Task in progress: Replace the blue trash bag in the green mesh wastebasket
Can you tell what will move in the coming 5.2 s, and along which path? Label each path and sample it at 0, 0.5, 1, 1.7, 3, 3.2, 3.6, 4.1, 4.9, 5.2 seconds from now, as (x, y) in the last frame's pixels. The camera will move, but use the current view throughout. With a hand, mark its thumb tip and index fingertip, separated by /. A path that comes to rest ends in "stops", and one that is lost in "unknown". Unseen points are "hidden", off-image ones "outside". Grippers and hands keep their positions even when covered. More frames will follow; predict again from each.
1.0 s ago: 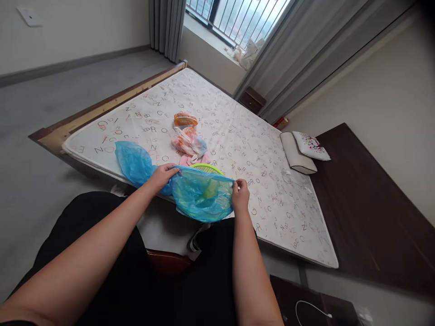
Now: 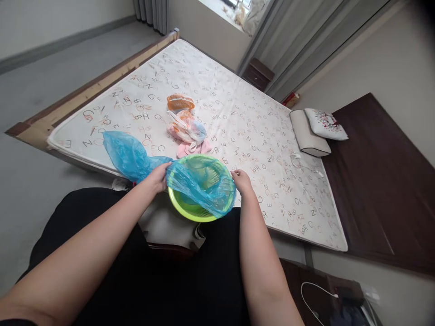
green mesh wastebasket: (200, 188) (186, 193) (172, 193) (178, 195) (186, 211) (187, 211) (185, 215) (188, 203) (194, 197) (191, 194)
blue drawstring trash bag: (203, 185) (197, 181) (192, 178) (198, 177) (197, 206) (198, 205) (198, 206) (194, 200) (207, 191) (203, 191)
left hand: (177, 164)/(178, 165) (168, 157)/(172, 154) (171, 163)/(174, 149) (180, 175)/(181, 156) (185, 178)/(192, 169) (187, 175)/(192, 167) (189, 181)/(195, 166) (181, 171)/(188, 163) (177, 165)/(182, 161) (176, 162)/(182, 160)
right hand: (234, 171)/(233, 174) (208, 183)/(206, 180) (183, 191)/(186, 190) (185, 175)/(188, 177) (242, 177)/(245, 175) (241, 179)/(244, 176) (221, 187)/(223, 183) (216, 209)/(222, 210) (169, 210)/(177, 205) (175, 210)/(174, 209)

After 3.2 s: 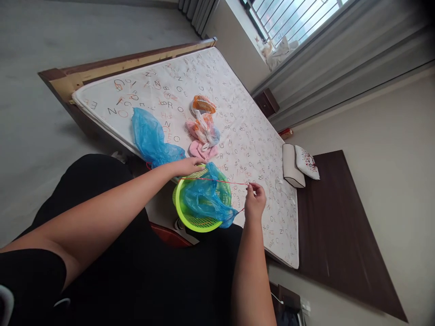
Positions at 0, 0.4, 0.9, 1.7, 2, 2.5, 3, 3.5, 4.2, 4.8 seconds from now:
green mesh wastebasket: (203, 198) (202, 202) (205, 193) (211, 189) (208, 186) (207, 187) (207, 192) (215, 177) (216, 176) (224, 181)
blue drawstring trash bag: (206, 197) (206, 198) (206, 192) (218, 188) (217, 187) (210, 185) (210, 187) (223, 173) (222, 175) (223, 177)
left hand: (205, 170)/(208, 164) (206, 175)/(212, 164) (201, 164)/(206, 160) (198, 159)/(202, 156) (197, 156)/(201, 155) (202, 154)/(202, 156) (201, 174)/(203, 162) (207, 162)/(205, 155) (206, 160)/(206, 156) (208, 157)/(206, 155)
right hand: (249, 185)/(250, 184) (229, 187)/(229, 185) (227, 203)/(229, 206) (183, 195)/(190, 192) (196, 195)/(193, 195) (228, 192)/(225, 194) (251, 186)/(247, 189) (239, 184)/(235, 188) (243, 186)/(244, 186) (252, 183)/(250, 184)

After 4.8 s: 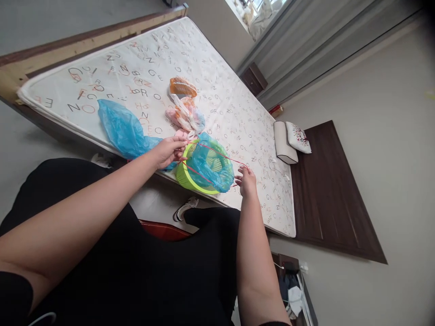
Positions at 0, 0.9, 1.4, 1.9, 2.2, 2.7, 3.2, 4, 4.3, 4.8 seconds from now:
green mesh wastebasket: (204, 167) (204, 167) (204, 167) (205, 166) (202, 162) (203, 165) (197, 175) (191, 192) (193, 188) (201, 185)
blue drawstring trash bag: (211, 164) (214, 169) (215, 168) (211, 167) (209, 164) (207, 166) (200, 178) (193, 194) (196, 190) (202, 188)
left hand: (190, 145)/(188, 144) (191, 169)/(187, 167) (195, 172)/(194, 172) (192, 160)/(189, 164) (186, 161)/(179, 162) (180, 146)/(177, 147) (183, 149)/(180, 150) (195, 162)/(194, 163) (194, 157)/(193, 160) (186, 149)/(185, 152)
right hand: (242, 166)/(241, 167) (236, 177)/(233, 180) (235, 180)/(230, 180) (233, 179)/(228, 183) (232, 180)/(232, 182) (231, 161)/(232, 161) (212, 170)/(221, 159) (220, 162)/(218, 163) unknown

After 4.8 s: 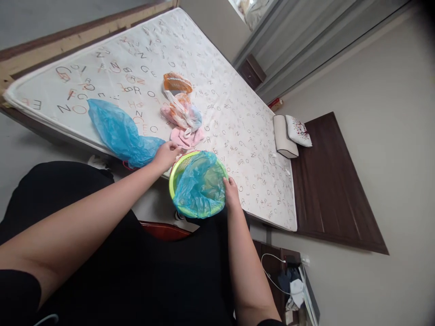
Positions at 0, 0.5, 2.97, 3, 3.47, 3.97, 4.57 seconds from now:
green mesh wastebasket: (198, 185) (198, 182) (203, 177) (203, 176) (199, 184) (197, 183) (198, 186)
left hand: (182, 148)/(181, 150) (189, 169)/(190, 166) (185, 164)/(194, 151) (185, 164)/(194, 151) (178, 170)/(189, 157) (172, 169)/(179, 152) (178, 178)/(178, 155)
right hand: (224, 178)/(221, 177) (226, 178)/(224, 177) (192, 173)/(190, 170) (193, 171)/(191, 168) (218, 198)/(213, 198) (218, 192)/(212, 189) (216, 187)/(211, 182)

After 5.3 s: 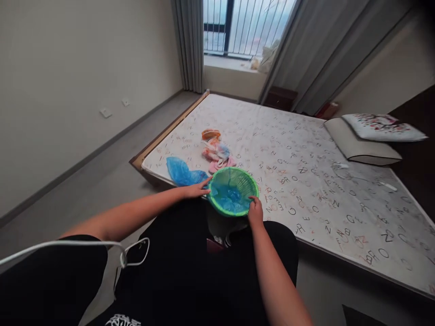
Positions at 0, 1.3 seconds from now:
left hand: (211, 193)/(212, 178) (182, 184)/(182, 190)

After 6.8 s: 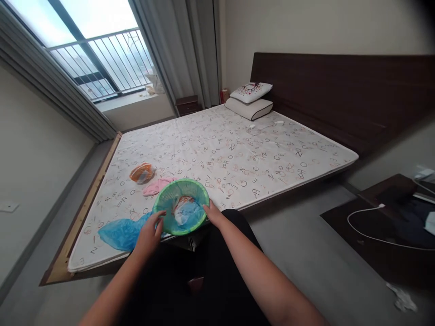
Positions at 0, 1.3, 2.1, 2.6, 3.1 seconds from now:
green mesh wastebasket: (181, 207) (195, 214) (195, 213) (195, 212) (195, 217)
blue drawstring trash bag: (182, 211) (195, 217) (195, 216) (195, 215) (195, 221)
left hand: (162, 218)/(166, 211) (142, 249)/(148, 251) stops
right hand: (203, 205)/(204, 198) (213, 211)/(212, 207) (213, 210)/(213, 205) (213, 210)/(212, 206) (212, 214)/(211, 212)

